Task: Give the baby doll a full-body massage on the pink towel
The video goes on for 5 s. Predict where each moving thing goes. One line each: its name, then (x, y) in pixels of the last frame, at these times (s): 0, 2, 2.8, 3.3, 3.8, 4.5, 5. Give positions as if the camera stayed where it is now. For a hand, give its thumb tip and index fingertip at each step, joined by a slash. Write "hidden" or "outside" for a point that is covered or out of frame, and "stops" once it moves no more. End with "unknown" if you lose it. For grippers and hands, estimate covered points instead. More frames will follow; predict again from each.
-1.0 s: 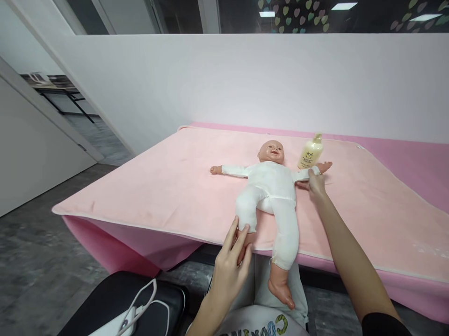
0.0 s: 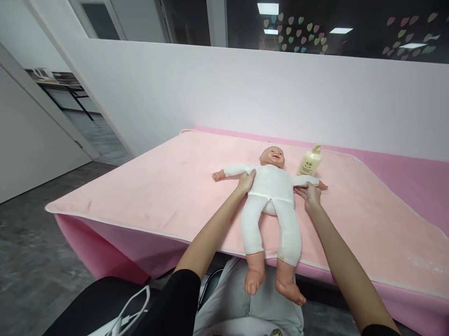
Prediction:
right hand: (306, 184)/(306, 182) (284, 253)/(296, 244) (299, 250)/(311, 245) (285, 203)/(294, 203) (299, 273)/(313, 271) (308, 257)/(320, 256) (281, 200)/(289, 198)

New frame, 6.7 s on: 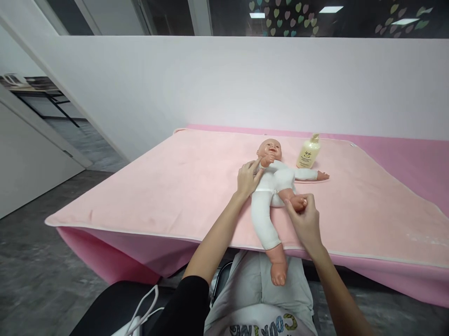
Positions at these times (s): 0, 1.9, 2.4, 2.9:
left hand: (263, 170)/(262, 159) (246, 162)/(244, 157) unknown
right hand: (287, 202)/(297, 204) (304, 241)/(313, 233) (316, 267)/(317, 258) (295, 176)/(295, 174)

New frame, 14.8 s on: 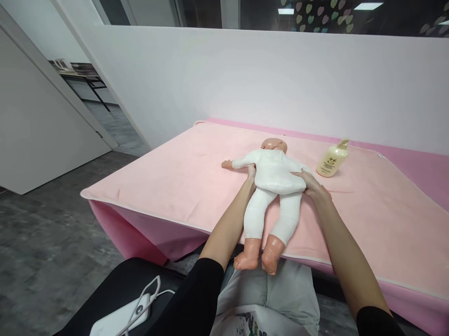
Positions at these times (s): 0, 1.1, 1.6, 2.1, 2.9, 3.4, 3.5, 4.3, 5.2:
baby doll in white onesie: (277, 179) (271, 184) (272, 184) (279, 186) (283, 187) (283, 185) (283, 185) (283, 186) (288, 186)
right hand: (289, 174)/(289, 167) (285, 180)/(284, 176) (287, 179)/(287, 176) (295, 181)/(295, 179) (306, 174)/(302, 179) (305, 175)/(303, 179) (305, 175)/(303, 179) (305, 175)/(303, 179) (302, 175)/(307, 172)

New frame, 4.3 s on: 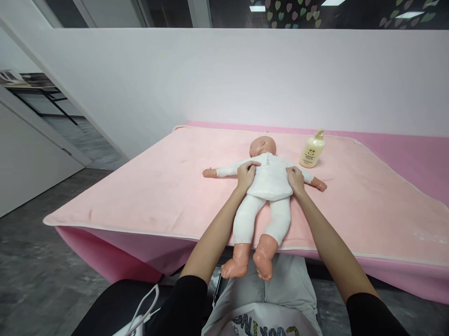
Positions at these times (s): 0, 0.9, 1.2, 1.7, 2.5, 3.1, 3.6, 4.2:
left hand: (253, 167)/(261, 166) (255, 166)/(262, 166) (263, 170)/(269, 172) (262, 176)/(268, 176) (268, 184)/(265, 180) (259, 174)/(264, 179) (258, 171)/(261, 176) (263, 176)/(265, 178)
right hand: (288, 169)/(287, 173) (285, 169)/(290, 166) (286, 169)/(291, 166) (286, 168)/(290, 167) (283, 167)/(280, 168) (272, 183)/(271, 182) (267, 190)/(264, 181) (272, 188)/(275, 187)

